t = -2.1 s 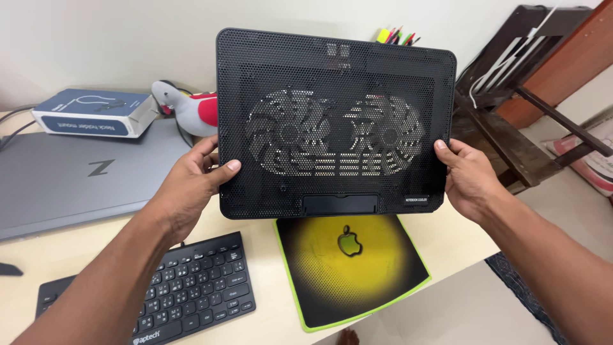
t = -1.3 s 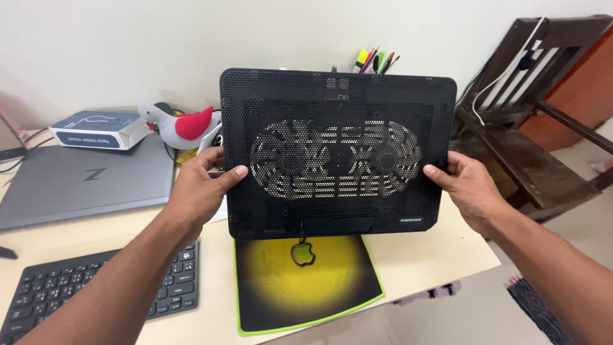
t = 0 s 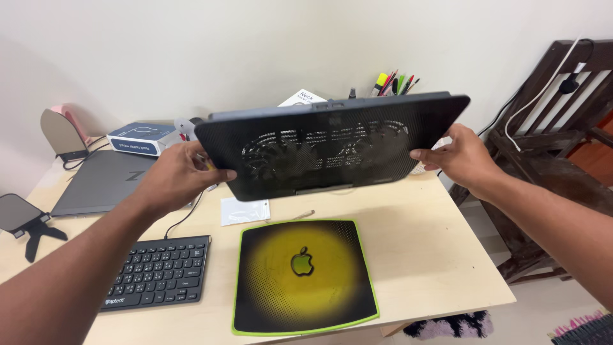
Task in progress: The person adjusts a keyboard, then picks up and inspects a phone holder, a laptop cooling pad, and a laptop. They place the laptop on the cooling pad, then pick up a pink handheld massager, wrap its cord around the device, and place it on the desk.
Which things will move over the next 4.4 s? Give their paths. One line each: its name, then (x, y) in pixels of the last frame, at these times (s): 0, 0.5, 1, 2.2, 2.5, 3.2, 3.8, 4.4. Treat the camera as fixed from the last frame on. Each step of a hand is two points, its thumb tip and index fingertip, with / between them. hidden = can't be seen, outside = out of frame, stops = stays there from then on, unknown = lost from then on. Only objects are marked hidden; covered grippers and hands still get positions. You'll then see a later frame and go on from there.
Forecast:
black laptop cooling pad: (328, 149) (331, 147) (331, 158) (337, 167) (338, 172) (337, 177) (334, 172) (332, 162)
left hand: (233, 177)/(224, 170) (234, 174)/(231, 168) (225, 165)/(226, 135) (239, 184)/(236, 154) (242, 189)/(238, 159) (241, 178)/(236, 161) (241, 182)/(240, 168) (234, 179)/(229, 159)
right hand: (413, 154)/(425, 146) (416, 153)/(423, 144) (427, 154)/(418, 140) (444, 161)/(453, 143) (443, 168)/(451, 146) (438, 170)/(432, 160) (432, 181)/(431, 163) (447, 160)/(431, 159)

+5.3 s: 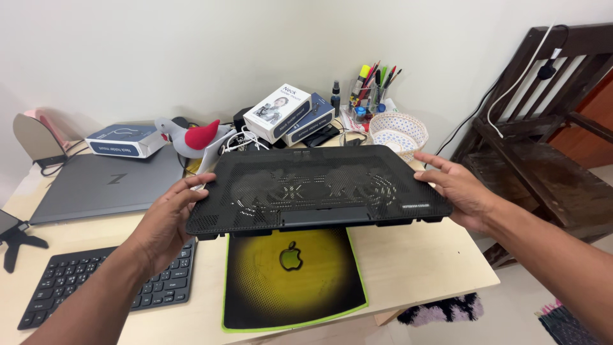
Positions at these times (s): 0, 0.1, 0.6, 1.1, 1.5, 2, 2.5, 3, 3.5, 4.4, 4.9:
black laptop cooling pad: (312, 190) (314, 196) (339, 233) (363, 237) (366, 242) (367, 247) (386, 242) stops
left hand: (203, 194)/(212, 179) (206, 201)/(210, 183) (245, 247)/(252, 235) (278, 254)/(284, 244) (285, 259)/(293, 253) (285, 262)/(289, 254) (226, 225)/(237, 223) (115, 235)/(119, 256) (15, 262)/(0, 295) outside/(12, 246) (24, 200)/(40, 224)
right hand: (419, 176)/(412, 156) (418, 182)/(412, 167) (424, 218)/(415, 199) (433, 215)/(433, 201) (433, 219)/(433, 206) (426, 219)/(432, 196) (325, 224)/(314, 218) (232, 219)/(228, 213) (139, 241)/(143, 234) (169, 195)/(170, 191) (154, 183)/(155, 181)

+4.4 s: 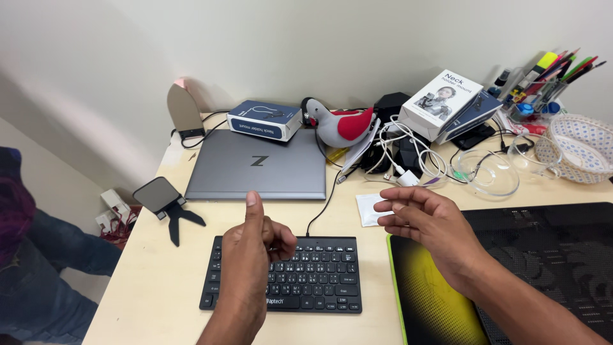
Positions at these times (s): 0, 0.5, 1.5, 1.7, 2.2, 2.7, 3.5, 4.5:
gray laptop with Z logo: (259, 162) (259, 162) (259, 162) (259, 162) (259, 162) (262, 162) (265, 155) (253, 173)
left hand: (248, 193)/(270, 244) (248, 185)/(266, 214) (225, 178)/(231, 183) (226, 171)/(221, 168) (216, 165)/(198, 159) (213, 165)/(196, 162) (193, 138)/(200, 148) (189, 161)/(195, 174)
right hand: (397, 205)/(384, 197) (367, 185)/(357, 180) (311, 184)/(313, 176) (316, 179)/(326, 177) (314, 183)/(325, 181) (328, 176)/(332, 176) (325, 176)/(328, 178) (334, 173)/(328, 177)

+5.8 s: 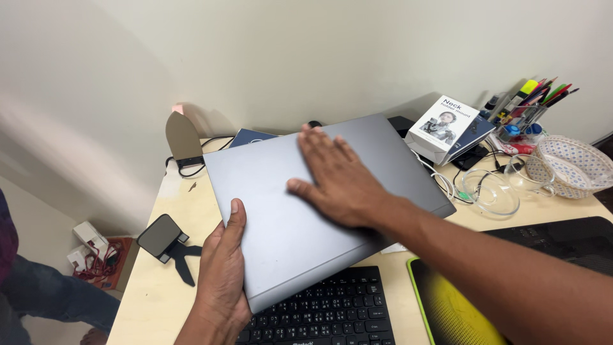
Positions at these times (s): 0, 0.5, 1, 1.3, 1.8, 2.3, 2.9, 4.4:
gray laptop with Z logo: (321, 201) (324, 196) (311, 191) (322, 186) (329, 181) (314, 161) (316, 161) (330, 203)
left hand: (234, 196)/(258, 208) (231, 191)/(251, 211) (212, 193)/(237, 212) (230, 192)/(246, 207) (247, 183)/(267, 187) (236, 171)/(254, 177) (245, 162)/(259, 167) (312, 125)/(290, 119)
right hand: (290, 182)/(306, 133) (397, 158)/(409, 145) (452, 141)/(444, 121) (372, 136)/(393, 104) (279, 193)/(296, 134) (287, 218)/(293, 158) (371, 134)/(396, 115) (431, 221)/(409, 224)

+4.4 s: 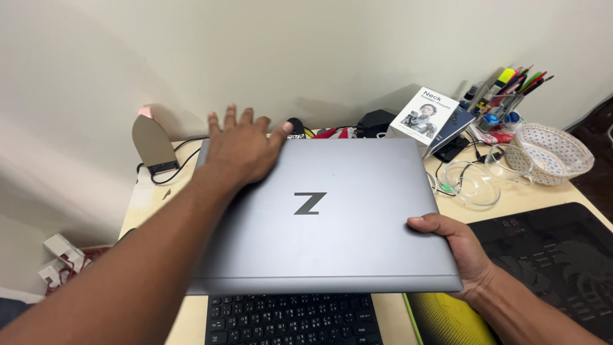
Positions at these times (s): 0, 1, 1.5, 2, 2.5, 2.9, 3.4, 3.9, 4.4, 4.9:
gray laptop with Z logo: (311, 206) (346, 196) (369, 215) (428, 246) (479, 241) (506, 255) (547, 271) (560, 263) (557, 263) (562, 270)
left hand: (287, 125)/(265, 118) (317, 161)/(299, 129) (227, 149)/(273, 185) (337, 169)/(355, 193) (373, 190)/(387, 207) (389, 201)/(404, 210) (441, 228)/(447, 233) (467, 233)/(467, 239) (478, 233)/(458, 235) (496, 247)/(446, 229)
right hand: (415, 220)/(394, 223) (443, 229)/(420, 229) (482, 252)/(447, 252) (553, 277)/(512, 281) outside/(606, 265) outside outside outside outside outside

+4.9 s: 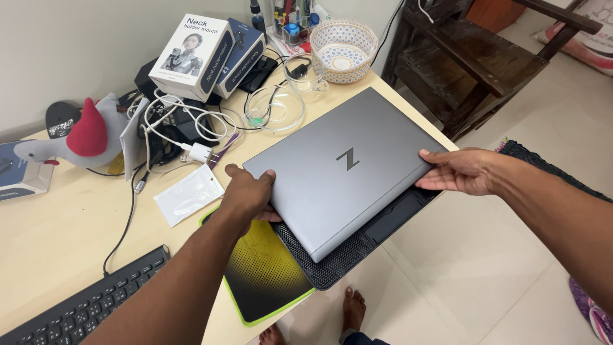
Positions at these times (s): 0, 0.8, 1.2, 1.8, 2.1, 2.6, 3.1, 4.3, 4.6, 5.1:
gray laptop with Z logo: (346, 163) (343, 164) (344, 163) (340, 164) (339, 163) (340, 162) (337, 161) (358, 170) (355, 171) (351, 172)
left hand: (270, 171)/(233, 172) (264, 166)/(240, 172) (274, 170)/(255, 165) (317, 195)/(294, 143) (319, 195)/(295, 133) (321, 194)/(297, 133) (333, 171)/(315, 110) (311, 214)/(300, 147) (276, 248)/(300, 165) (279, 242)/(299, 167)
right hand: (424, 152)/(422, 167) (419, 153)/(422, 174) (412, 162)/(419, 182) (397, 238)/(384, 212) (392, 234)/(383, 210) (396, 229)/(399, 220) (400, 221)/(378, 173) (434, 187)/(424, 137) (432, 157)/(440, 137) (436, 161)/(435, 140)

